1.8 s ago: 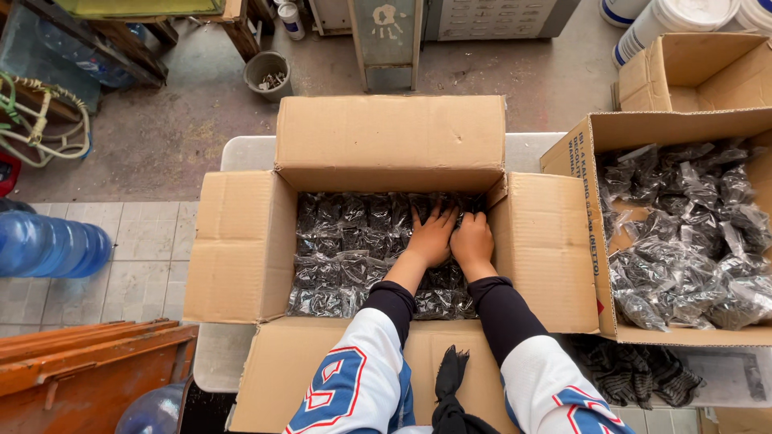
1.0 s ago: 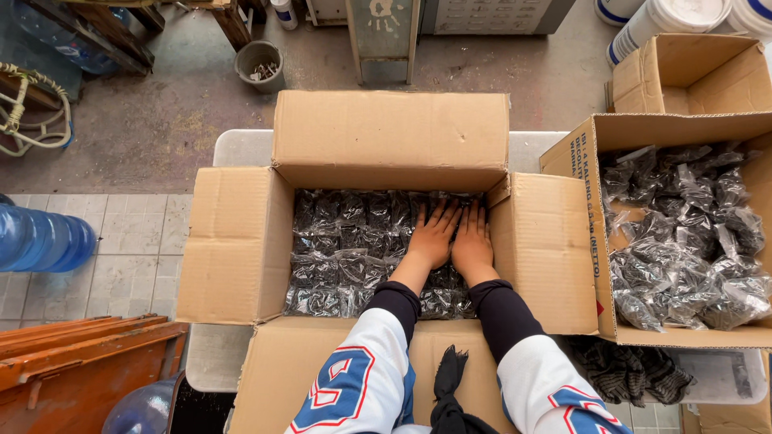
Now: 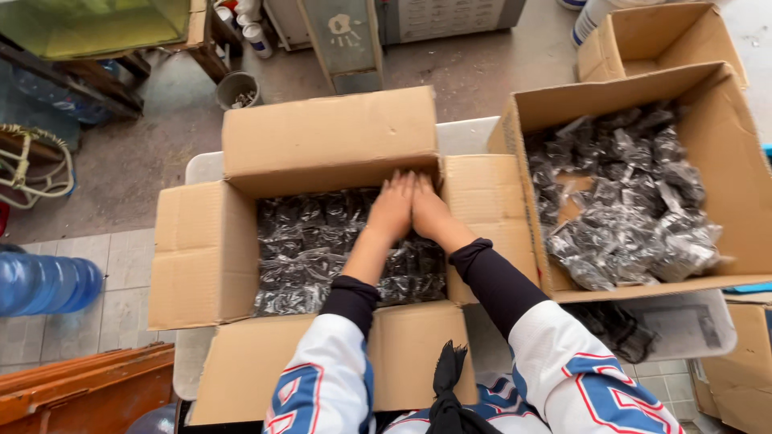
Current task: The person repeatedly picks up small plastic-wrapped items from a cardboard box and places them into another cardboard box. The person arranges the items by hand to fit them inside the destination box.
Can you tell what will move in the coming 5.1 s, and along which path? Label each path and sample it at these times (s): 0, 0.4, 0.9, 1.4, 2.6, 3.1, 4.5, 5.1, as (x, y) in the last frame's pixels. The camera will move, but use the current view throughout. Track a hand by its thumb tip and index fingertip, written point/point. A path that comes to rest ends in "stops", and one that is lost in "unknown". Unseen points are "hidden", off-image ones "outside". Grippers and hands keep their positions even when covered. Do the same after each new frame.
small plastic-wrapped black item: hidden hidden (609, 227) (621, 223) (315, 246) (271, 278) hidden hidden
left hand: (411, 206)/(419, 172) (539, 188)/(543, 150) (609, 241)/(626, 204) (636, 242)/(635, 217) (325, 263)/(324, 241) (276, 286)/(276, 266) (348, 247)/(340, 207) (637, 228)/(637, 186)
right hand: (413, 214)/(408, 181) (542, 190)/(528, 164) (609, 235)/(600, 226) (631, 217)/(620, 220) (323, 252)/(322, 248) (303, 293)/(270, 278) (361, 244)/(340, 206) (645, 214)/(619, 188)

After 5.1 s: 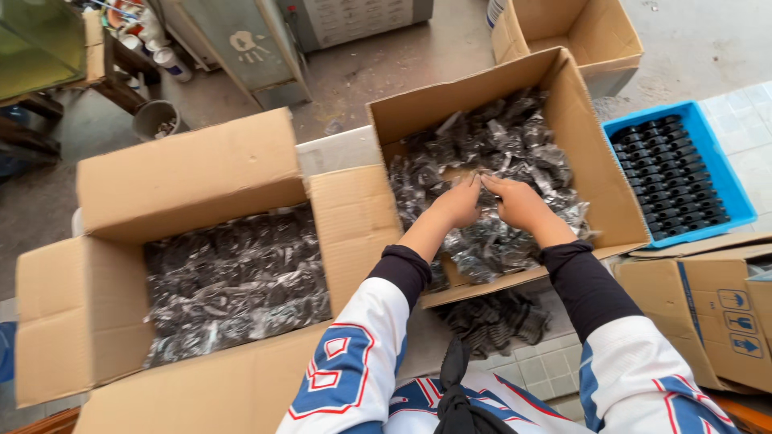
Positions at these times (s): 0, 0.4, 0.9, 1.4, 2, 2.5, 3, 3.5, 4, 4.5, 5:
small plastic-wrapped black item: hidden (481, 191) (476, 186) (424, 177) (381, 272) (387, 266) (392, 269) (393, 286) (373, 262) (345, 238) (215, 262)
left hand: (488, 219)/(487, 177) (490, 199)/(478, 184) (488, 189)/(483, 180) (441, 205)/(433, 173) (337, 270)/(323, 247) (382, 268)/(382, 258) (385, 268)/(385, 268) (390, 268)/(388, 271) (364, 259)/(372, 258) (332, 235)/(330, 238) (209, 287)/(202, 256)
right hand: (499, 203)/(474, 181) (493, 207)/(475, 187) (489, 193)/(472, 182) (438, 197)/(439, 195) (325, 245)/(334, 234) (385, 296)/(380, 270) (386, 293)/(389, 269) (390, 294)/(408, 282) (415, 291)/(416, 294) (401, 309)/(426, 261) (240, 267)/(247, 265)

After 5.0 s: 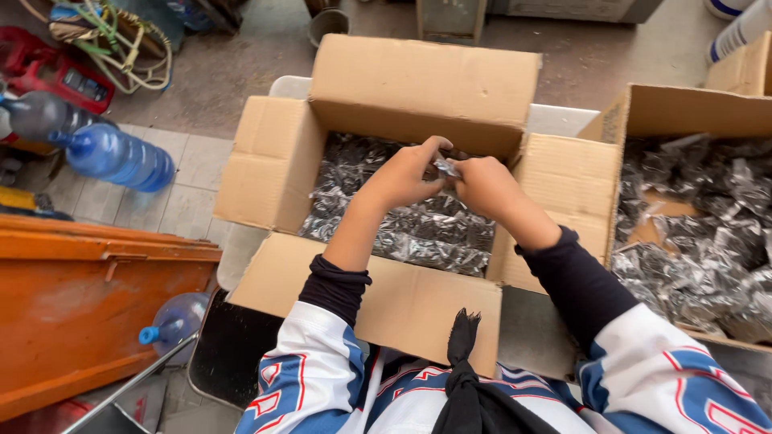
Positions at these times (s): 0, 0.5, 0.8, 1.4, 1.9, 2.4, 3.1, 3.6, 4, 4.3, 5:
small plastic-wrapped black item: (444, 169) (340, 170) (334, 198) hidden hidden hidden hidden hidden hidden hidden hidden
small plastic-wrapped black item: hidden hidden hidden hidden hidden hidden (662, 260) (667, 262) (702, 250) (740, 217) (498, 185)
left hand: (444, 188)/(450, 157) (336, 174)/(352, 153) (331, 217)/(348, 185) (335, 217)/(348, 184) (350, 223)/(350, 192) (418, 204)/(421, 163) (671, 323)/(650, 282) (670, 306)/(640, 284) (707, 271)/(692, 251) (746, 229)/(726, 209) (503, 217)/(501, 191)
right hand: (452, 185)/(455, 186) (342, 173)/(343, 177) (354, 225)/(337, 198) (344, 202)/(345, 176) (356, 222)/(340, 190) (427, 203)/(420, 164) (699, 296)/(658, 266) (669, 277)/(649, 269) (698, 251)/(692, 247) (713, 246)/(727, 206) (504, 204)/(506, 181)

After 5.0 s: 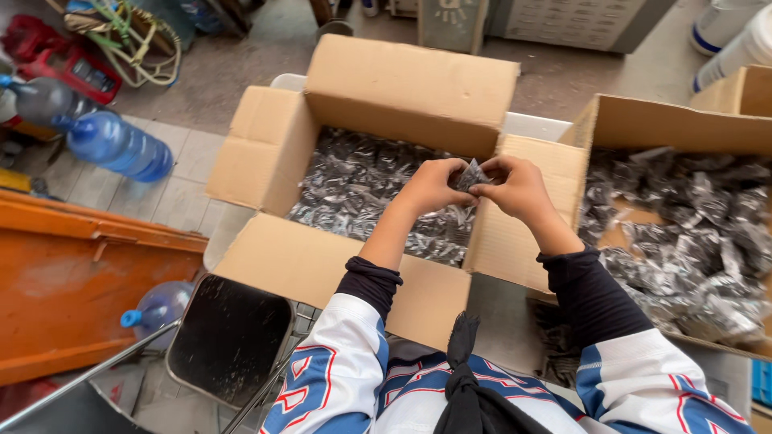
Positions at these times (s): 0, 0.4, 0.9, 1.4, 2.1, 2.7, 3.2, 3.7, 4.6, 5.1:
small plastic-wrapped black item: (470, 177) (369, 191) (336, 194) (346, 189) (341, 186) (341, 186) hidden hidden hidden hidden
small plastic-wrapped black item: hidden hidden hidden hidden hidden hidden hidden hidden (755, 239) (734, 222)
left hand: (475, 208)/(475, 185) (377, 205)/(384, 187) (329, 206)/(347, 185) (344, 209)/(357, 179) (340, 211)/(350, 180) (332, 219)/(341, 179) (410, 210)/(415, 170) (649, 262)/(696, 212) (757, 255)/outside (755, 255)/(759, 228)
right hand: (478, 198)/(481, 177) (375, 191)/(374, 187) (358, 208)/(342, 203) (360, 201)/(348, 171) (373, 209)/(355, 182) (369, 212)/(350, 186) (423, 206)/(411, 179) (662, 237)/(687, 206) (755, 239)/(748, 229) (742, 223)/(740, 226)

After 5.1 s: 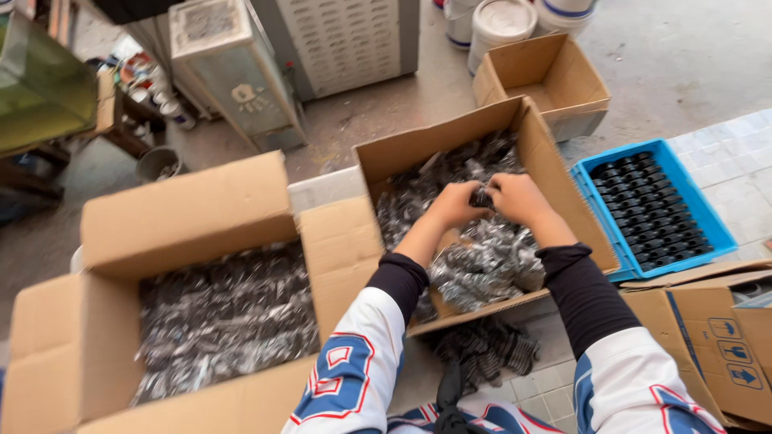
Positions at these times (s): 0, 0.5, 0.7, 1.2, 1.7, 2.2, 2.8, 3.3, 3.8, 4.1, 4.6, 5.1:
small plastic-wrapped black item: (481, 197) (259, 265) (191, 303) (199, 339) (215, 329) (219, 326) (220, 330) hidden hidden hidden hidden hidden
small plastic-wrapped black item: hidden hidden hidden hidden hidden hidden hidden hidden hidden hidden (514, 213) (435, 206)
left hand: (500, 217)/(495, 194) (271, 298)/(266, 273) (207, 325)/(204, 301) (189, 361)/(205, 318) (215, 366)/(214, 315) (228, 353)/(219, 312) (228, 355)/(218, 310) (300, 288)/(285, 245) (503, 253)/(508, 208) (514, 226)/(530, 203) (519, 219)/(532, 206) (439, 206)/(447, 189)
right hand: (487, 194)/(489, 196) (266, 268)/(270, 267) (190, 310)/(196, 304) (211, 350)/(196, 349) (223, 331)/(210, 314) (231, 343)/(212, 312) (229, 346)/(211, 317) (307, 278)/(285, 246) (503, 240)/(499, 208) (520, 226)/(517, 206) (520, 219)/(514, 209) (442, 200)/(438, 197)

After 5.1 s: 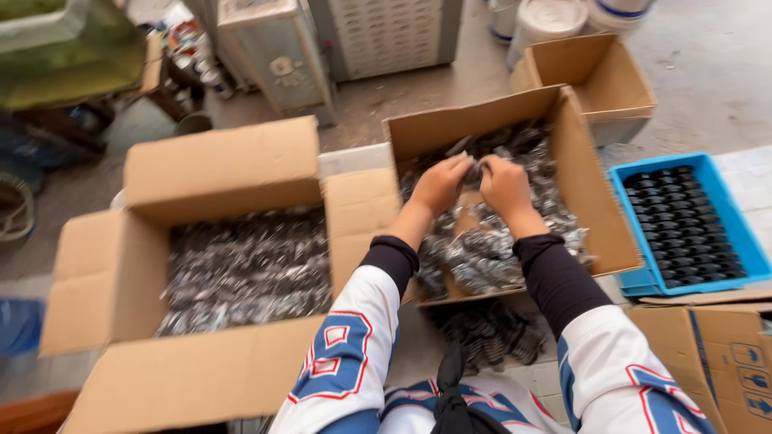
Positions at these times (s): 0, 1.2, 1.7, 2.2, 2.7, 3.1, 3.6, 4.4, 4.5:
small plastic-wrapped black item: (473, 172) (257, 266) (268, 265) (268, 266) (268, 266) hidden hidden hidden hidden
left hand: (477, 171)/(487, 154) (268, 286)/(262, 246) (278, 289)/(267, 247) (279, 292)/(266, 250) (279, 288)/(267, 249) (325, 223)/(316, 172) (497, 224)/(516, 173) (542, 195)/(563, 155) (543, 195)/(562, 155)
right hand: (480, 169)/(476, 165) (276, 272)/(254, 255) (283, 281)/(263, 255) (281, 284)/(262, 257) (271, 287)/(260, 256) (324, 220)/(308, 175) (504, 224)/(508, 176) (553, 179)/(558, 155) (550, 175)/(555, 154)

